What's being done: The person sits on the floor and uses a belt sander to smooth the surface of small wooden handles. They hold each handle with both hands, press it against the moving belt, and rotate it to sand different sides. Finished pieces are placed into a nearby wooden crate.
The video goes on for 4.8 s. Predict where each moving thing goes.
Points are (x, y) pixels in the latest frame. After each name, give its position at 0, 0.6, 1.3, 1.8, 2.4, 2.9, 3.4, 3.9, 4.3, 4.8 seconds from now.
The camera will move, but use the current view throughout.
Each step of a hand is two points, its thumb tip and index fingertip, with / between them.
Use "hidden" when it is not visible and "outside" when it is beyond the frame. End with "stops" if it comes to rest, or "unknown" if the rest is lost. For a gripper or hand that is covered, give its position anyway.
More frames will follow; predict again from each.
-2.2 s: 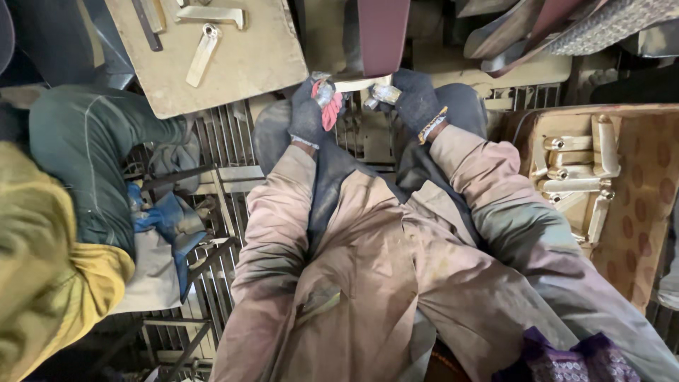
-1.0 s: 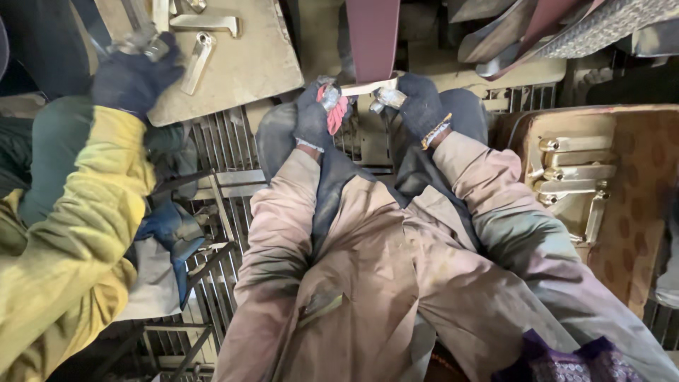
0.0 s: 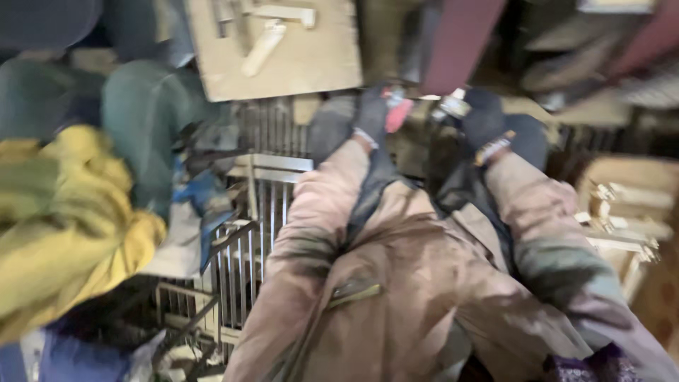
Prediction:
brass-colored lever handle: (422, 98) (433, 138) (447, 146) (446, 113) (447, 119) (454, 100) (451, 100) (449, 100) (440, 100) (439, 101)
left hand: (390, 89)/(400, 97) (399, 136)/(405, 138) (408, 156)/(417, 141) (408, 101)/(418, 127) (404, 112)/(409, 128) (413, 102)/(415, 116) (409, 97)/(415, 99) (410, 102)/(415, 95) (409, 101)/(414, 93) (404, 96)/(410, 89)
right hand: (441, 109)/(445, 107) (465, 145)/(470, 141) (469, 162)/(475, 146) (481, 133)/(487, 131) (473, 137)/(477, 130) (478, 111)/(471, 109) (477, 105)/(471, 98) (474, 104)/(468, 98) (472, 95)/(465, 97) (468, 96)/(462, 96)

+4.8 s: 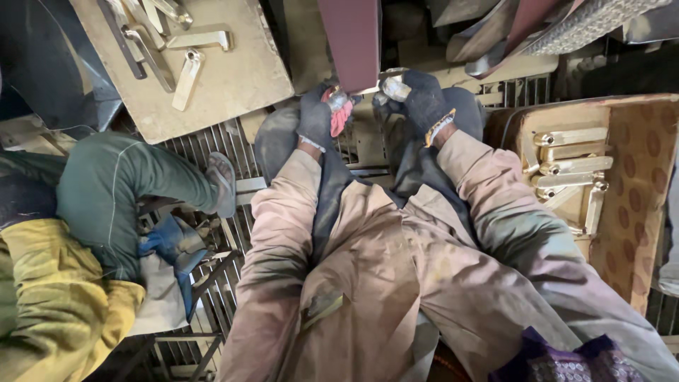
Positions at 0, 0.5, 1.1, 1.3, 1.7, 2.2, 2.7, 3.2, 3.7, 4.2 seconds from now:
brass-colored lever handle: (368, 90) (366, 93) (377, 124) (395, 166) (395, 172) (372, 102) (358, 89) stops
left hand: (337, 92)/(342, 83) (331, 104)/(336, 98) (345, 153)/(349, 134) (369, 195)/(366, 167) (355, 198)/(357, 170) (330, 115)/(335, 105) (330, 94)/(332, 101) (319, 98)/(323, 99) (312, 101)/(321, 105) (309, 99)/(322, 106)
right hand: (388, 82)/(384, 82) (385, 90)/(382, 80) (403, 132)/(412, 117) (418, 177)/(406, 151) (422, 191)/(410, 158) (397, 110)/(391, 103) (384, 91)/(379, 94) (378, 94)/(377, 99) stops

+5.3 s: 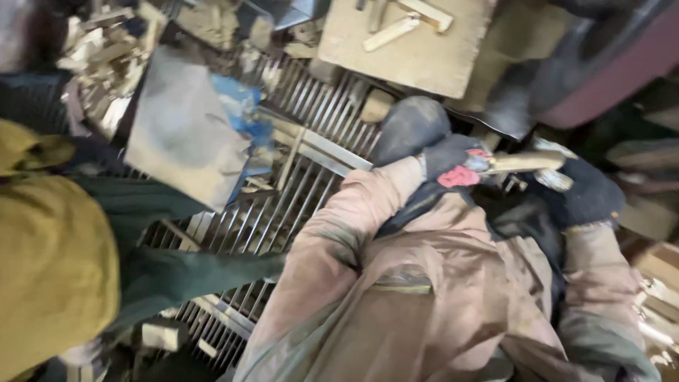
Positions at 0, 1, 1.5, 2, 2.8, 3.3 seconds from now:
brass-colored lever handle: (520, 161) (521, 175) (525, 175) (558, 185) (521, 165) (521, 141)
left hand: (485, 158)/(481, 163) (474, 182)/(486, 175) (477, 178)/(489, 169) (480, 160)/(483, 171) (469, 153)/(475, 164) (477, 125)/(487, 134)
right hand: (529, 141)/(531, 137) (565, 173)/(568, 162) (568, 176)/(565, 159) (607, 190)/(596, 166) (576, 175)/(571, 180) (584, 140)/(559, 152)

